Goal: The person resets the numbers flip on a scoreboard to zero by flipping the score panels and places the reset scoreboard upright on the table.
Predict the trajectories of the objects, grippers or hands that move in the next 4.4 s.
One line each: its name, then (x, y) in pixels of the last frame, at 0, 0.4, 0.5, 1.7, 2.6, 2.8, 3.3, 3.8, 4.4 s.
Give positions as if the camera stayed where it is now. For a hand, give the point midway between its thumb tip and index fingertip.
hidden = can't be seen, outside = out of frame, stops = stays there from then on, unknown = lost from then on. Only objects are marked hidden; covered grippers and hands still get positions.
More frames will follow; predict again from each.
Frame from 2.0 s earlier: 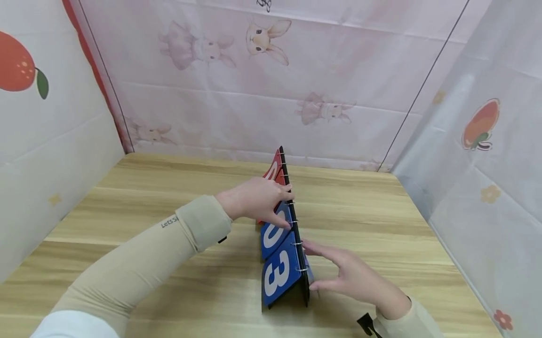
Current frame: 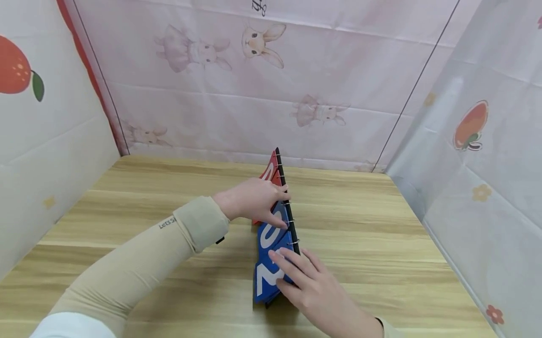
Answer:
blue number 1 score card: hidden hidden hidden hidden (237, 254) (247, 270) (262, 280) stops
right hand: (276, 287) (293, 257) (292, 257) (299, 265) (268, 274) (261, 283) (291, 258) (310, 267) unknown

